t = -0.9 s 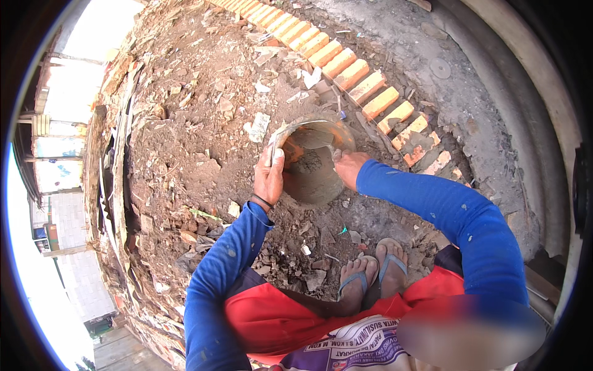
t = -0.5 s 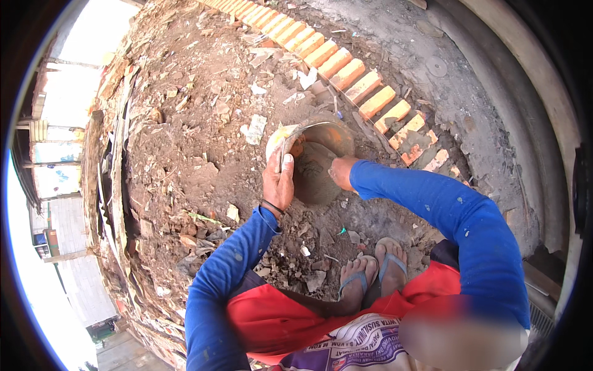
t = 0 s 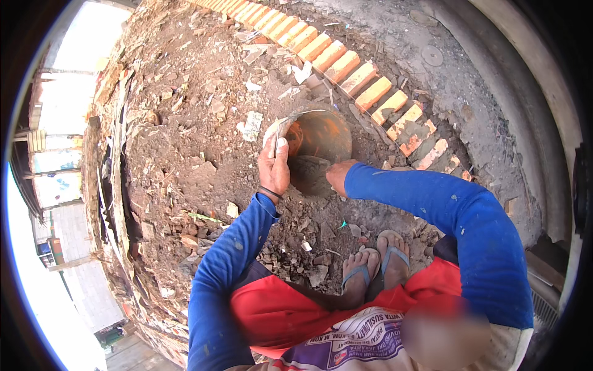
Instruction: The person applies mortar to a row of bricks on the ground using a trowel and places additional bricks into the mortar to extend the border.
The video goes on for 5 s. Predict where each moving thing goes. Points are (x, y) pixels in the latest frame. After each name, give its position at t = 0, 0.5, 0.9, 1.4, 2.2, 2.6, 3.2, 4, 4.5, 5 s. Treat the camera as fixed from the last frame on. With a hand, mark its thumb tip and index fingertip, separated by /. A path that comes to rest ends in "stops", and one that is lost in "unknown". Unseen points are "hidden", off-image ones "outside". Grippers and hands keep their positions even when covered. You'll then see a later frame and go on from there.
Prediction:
wooden-handled metal trowel: (315, 167) (313, 167) (412, 103) (413, 116) (404, 108) (415, 107) (414, 102) (409, 107) (433, 131) (433, 121)
left hand: (286, 142)/(287, 130) (265, 140)/(269, 131) (262, 143)/(263, 132) (258, 144)/(262, 136) (257, 146)/(262, 139) (256, 148)/(261, 140) (255, 148)/(260, 140) (257, 147)/(262, 139) (254, 150)/(257, 140) (250, 148)/(255, 140)
right hand: (341, 185)/(339, 181) (346, 182)/(339, 180) (437, 134)/(431, 124) (442, 130)/(437, 122) (433, 103)/(430, 103) (440, 106)/(437, 101) (436, 99)/(431, 95) (426, 108)/(424, 108) (453, 150)/(456, 142) (455, 127)/(455, 119)

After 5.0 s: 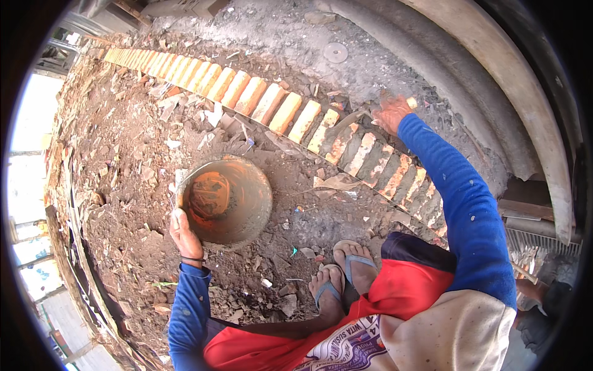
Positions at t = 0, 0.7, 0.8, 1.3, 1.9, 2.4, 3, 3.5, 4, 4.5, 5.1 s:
mortar-stained orange bucket: (225, 201) (224, 201) (225, 202) (226, 202) (221, 199) (220, 195) (217, 196) (217, 197) (219, 198) (217, 204) (260, 204)
wooden-handled metal trowel: (352, 119) (370, 143) (354, 137) (372, 157) (370, 181) (383, 196) (421, 214) (406, 193) (409, 224) (411, 186) (292, 180)
left hand: (179, 211)/(183, 201) (178, 211)/(182, 202) (181, 210)/(185, 201) (180, 212)/(181, 200) (174, 207)/(177, 196) (171, 200)/(174, 190) (170, 205)/(170, 196) (169, 205)/(168, 198) (171, 209)/(173, 199) (173, 222)/(176, 212) (210, 214)/(217, 207)
right hand: (377, 117)/(375, 109) (383, 143)/(389, 147) (373, 142)/(379, 142) (384, 164)/(390, 172) (388, 193)/(389, 195) (396, 211)/(397, 212) (422, 236)/(425, 238) (416, 211)/(421, 215) (414, 244)/(425, 239) (410, 205)/(412, 212) (341, 208)/(333, 181)

